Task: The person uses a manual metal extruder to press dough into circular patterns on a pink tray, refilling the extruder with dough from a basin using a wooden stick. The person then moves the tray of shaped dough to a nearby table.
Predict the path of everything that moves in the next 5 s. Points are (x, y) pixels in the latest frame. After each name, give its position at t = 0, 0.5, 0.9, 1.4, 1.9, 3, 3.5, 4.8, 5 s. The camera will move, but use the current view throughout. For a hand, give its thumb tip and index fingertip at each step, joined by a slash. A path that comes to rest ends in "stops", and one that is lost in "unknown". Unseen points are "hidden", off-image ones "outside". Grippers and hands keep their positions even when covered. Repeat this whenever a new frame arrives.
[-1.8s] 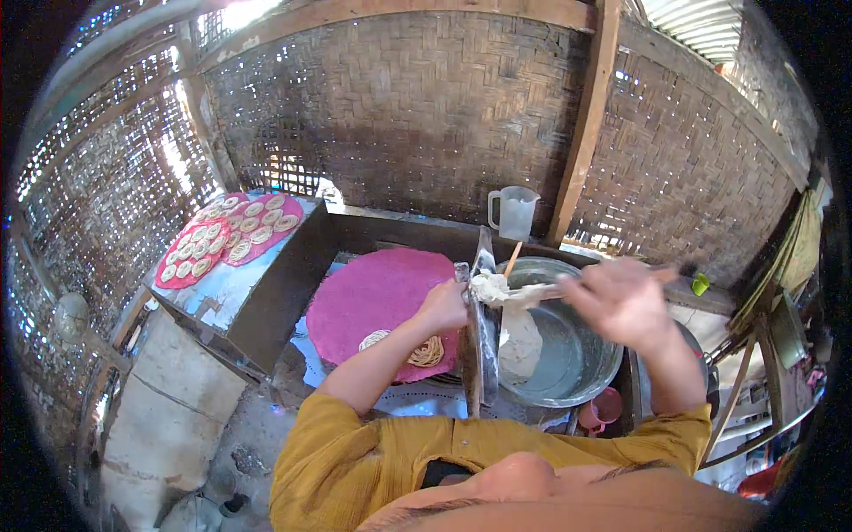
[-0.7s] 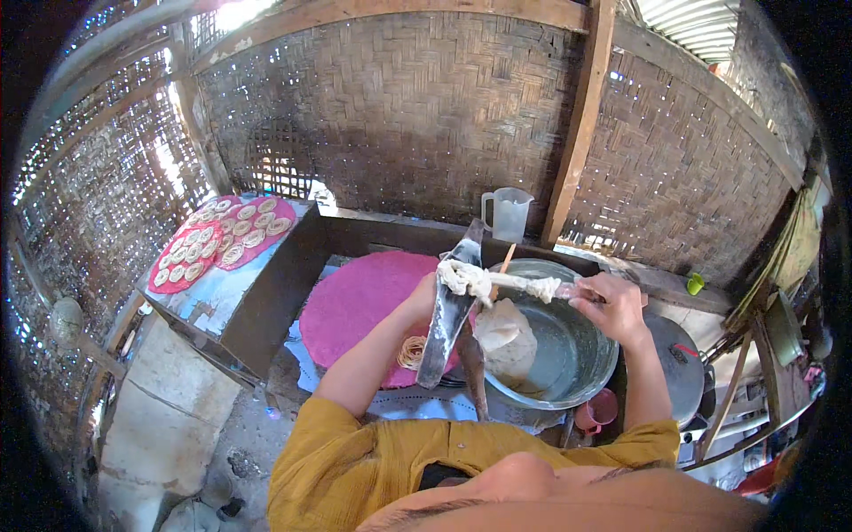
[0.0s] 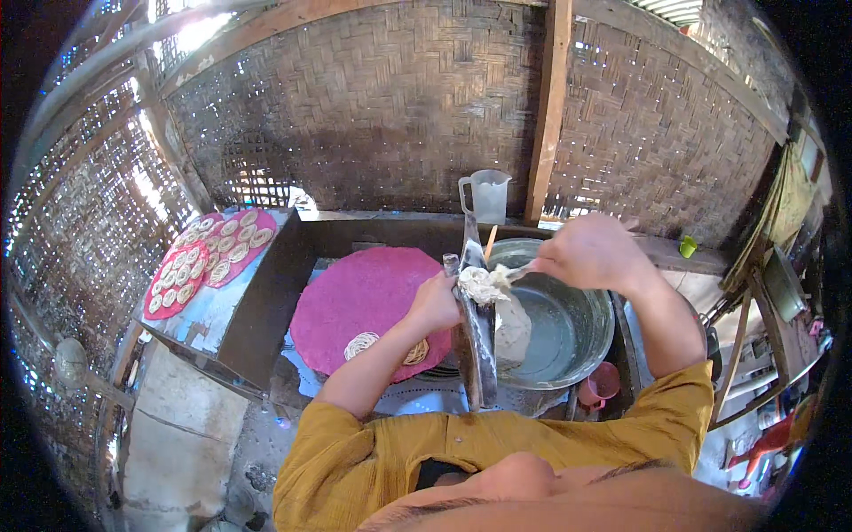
metal extruder barrel with dark handles: (474, 293) (438, 271) (451, 263) (445, 257) (457, 257) (360, 254) (387, 352) (348, 332) (350, 328)
wooden-handled extruder plunger: (466, 348) (463, 336) (486, 330) (479, 331) (483, 330) (449, 320) (472, 319) (402, 321) (405, 317)
wooden-handled dough spatula: (532, 267) (566, 245) (523, 290) (519, 299) (536, 279) (518, 298) hidden (490, 352) (490, 352)
left hand: (471, 304)/(464, 283) (450, 283)/(446, 269) (458, 269)/(455, 256) (456, 268)/(454, 261) (470, 276)/(468, 262) (400, 277)/(397, 256) (401, 363)/(392, 314) (352, 347)/(352, 327) (354, 345)/(353, 327)
right hand: (538, 269)/(561, 263) (585, 258)/(585, 245) (539, 302)/(540, 290) (534, 303)/(537, 289) (545, 292)/(551, 281) (523, 305)/(512, 300) (507, 310)/(451, 327) (413, 304)/(396, 319) (413, 304)/(400, 316)

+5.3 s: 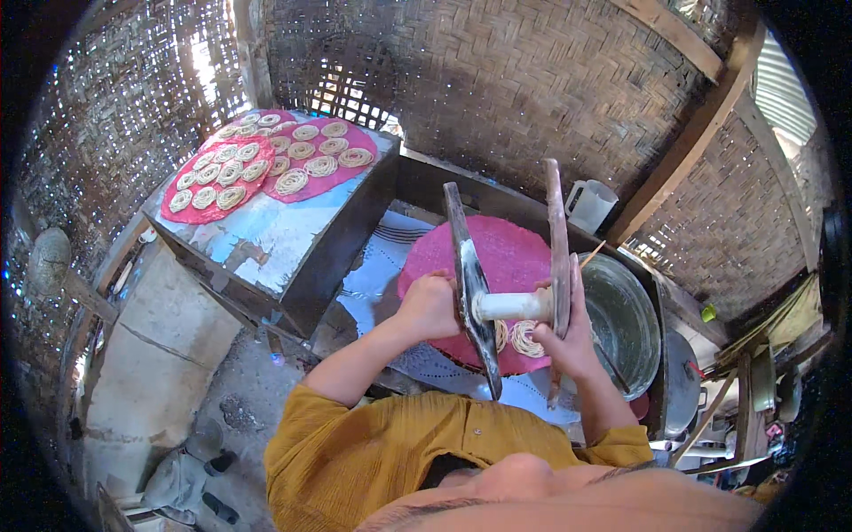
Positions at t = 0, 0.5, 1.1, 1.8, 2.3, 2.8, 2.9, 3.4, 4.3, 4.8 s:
metal extruder barrel with dark handles: (471, 299) (466, 282) (487, 318) (462, 285) (457, 276) (442, 265) (445, 271) (461, 288) (504, 271) (497, 264)
wooden-handled extruder plunger: (552, 303) (508, 262) (570, 264) (502, 266) (495, 268) (487, 267) (489, 273) (503, 292) (542, 264) (525, 258)
left hand: (468, 317)/(467, 294) (483, 304)/(481, 278) (375, 222)/(475, 98) (376, 175)/(408, 173) (337, 171)/(369, 172) (317, 163)/(355, 164) (327, 175)/(368, 178) (462, 283)/(470, 284) (428, 147)/(480, 162) (435, 152)/(474, 148)
right hand: (535, 323)/(563, 268) (496, 335)/(524, 257) (595, 345)/(512, 338) (564, 318)/(520, 322) (574, 348)/(535, 320) (564, 356)/(530, 312) (568, 363)/(533, 323) (570, 361)/(541, 329) (584, 340)/(551, 315) (559, 307)/(543, 318)

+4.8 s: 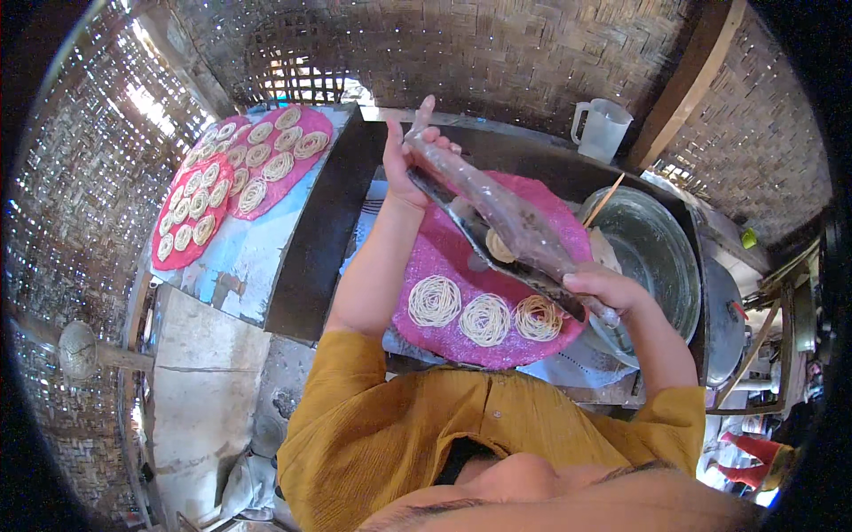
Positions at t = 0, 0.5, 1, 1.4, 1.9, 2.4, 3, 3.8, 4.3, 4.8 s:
metal extruder barrel with dark handles: (485, 242) (461, 244) (450, 239) (487, 253) (510, 231) (543, 212) (539, 244) (549, 230) (532, 251) (550, 257)
wooden-handled extruder plunger: (519, 229) (501, 233) (493, 229) (529, 249) (540, 220) (579, 214) (564, 230) (590, 234) (573, 257) (580, 256)
left hand: (380, 121)/(431, 100) (332, 120)/(389, 84) (311, 115)/(369, 76) (415, 133)/(479, 132) (500, 233)/(505, 239) (451, 171)/(467, 163) (463, 119)/(496, 107) (459, 108)/(490, 81) (454, 130)/(486, 107) (557, 228)/(558, 235)
right hand: (568, 287)/(555, 292) (577, 315)/(556, 285) (567, 315)/(552, 266) (596, 334)/(579, 288) (587, 305)/(580, 264) (614, 301)/(597, 277) (607, 279)/(594, 300) (639, 303)/(628, 271) (621, 322)/(612, 300) (622, 318)/(619, 314)

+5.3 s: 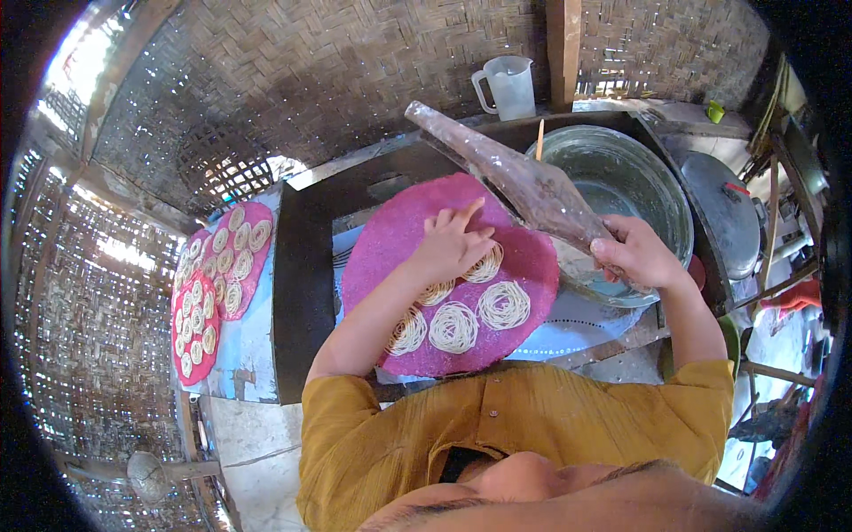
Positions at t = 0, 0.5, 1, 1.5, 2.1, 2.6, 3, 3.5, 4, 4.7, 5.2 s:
metal extruder barrel with dark handles: (506, 206) (519, 229) (516, 219) (503, 221) (495, 240) (510, 241) (534, 204) (541, 192) (561, 180) (473, 229) (440, 271)
wooden-handled extruder plunger: (538, 193) (540, 209) (550, 209) (553, 215) (539, 241) (557, 240) (577, 209) (577, 191) (602, 171) (717, 232) (616, 179)
left hand: (488, 241)/(482, 216) (387, 123)/(426, 93) (394, 131)/(429, 104) (374, 126)/(412, 96) (375, 143)/(420, 118) (543, 200)/(564, 221) (544, 221)/(549, 221) (517, 232)/(512, 184) (546, 181)/(533, 165) (494, 233)/(491, 213) (511, 245)/(468, 161)
right hand: (593, 247)/(594, 250) (607, 241)/(598, 265) (614, 249)/(616, 255) (629, 267)/(625, 241) (613, 292)/(614, 265) (622, 298)/(623, 279) (630, 276)/(632, 262) (627, 260)/(626, 251) (558, 177)/(589, 95) (762, 184)/(766, 137) (607, 232)/(608, 188)

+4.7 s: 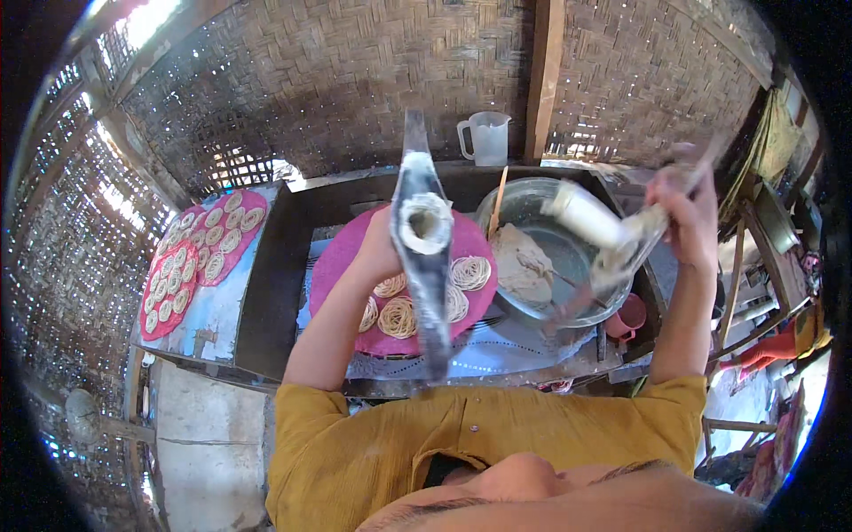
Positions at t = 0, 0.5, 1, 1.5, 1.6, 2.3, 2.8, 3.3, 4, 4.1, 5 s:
metal extruder barrel with dark handles: (423, 226) (389, 213) (402, 320) (447, 322) (449, 316) (484, 279) (503, 259) (481, 252) (505, 253) (510, 254) (480, 246)
wooden-handled extruder plunger: (623, 237) (526, 188) (492, 316) (504, 313) (503, 307) (508, 291) (496, 284) (474, 286) (501, 298) (503, 300) (510, 308)
wooden-handled dough spatula: (562, 277) (562, 277) (560, 255) (545, 263) (543, 268) (586, 237) (570, 213) (613, 198) (592, 207) (580, 220) (590, 191)
left hand: (439, 230)/(439, 217) (437, 209)/(420, 159) (444, 302)/(428, 273) (463, 303)/(453, 288) (466, 300)/(457, 286) (495, 288)/(473, 257) (510, 263)/(497, 248) (481, 259)/(468, 250) (503, 262)/(489, 250) (505, 260)/(492, 247) (491, 249)/(474, 237)
right hand: (661, 192)/(671, 159) (541, 256)/(546, 221) (582, 264)/(575, 260) (557, 266)/(550, 263) (555, 272)/(549, 269) (610, 243)/(594, 245) (585, 224)/(570, 204) (633, 199)/(629, 186) (603, 209)/(601, 197) (589, 225)/(585, 216) (615, 192)/(614, 174)

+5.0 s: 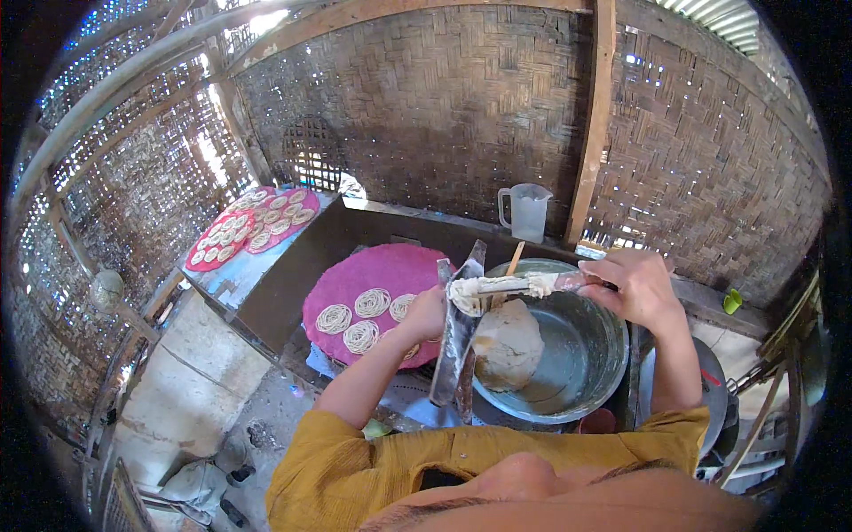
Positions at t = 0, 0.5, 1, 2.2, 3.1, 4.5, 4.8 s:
metal extruder barrel with dark handles: (462, 306) (478, 317) (468, 287) (489, 294) (385, 262) (350, 272) (328, 240)
wooden-handled extruder plunger: (466, 372) (454, 356) (483, 355) (497, 364) (451, 328) (346, 257) (351, 229)
wooden-handled dough spatula: (556, 282) (523, 301) (538, 279) (544, 289) (563, 313) hidden hidden
left hand: (468, 312)/(462, 296) (471, 322)/(468, 304) (471, 292)/(472, 279) (487, 294)/(486, 282) (419, 286)/(420, 265) (360, 293)/(361, 248) (336, 261)/(339, 223)
right hand: (591, 292)/(595, 271) (535, 309)/(539, 299) (559, 304)/(557, 294) (556, 311)/(567, 301) (570, 328)/(579, 320) (348, 317)/(333, 249) (343, 294)/(369, 257)

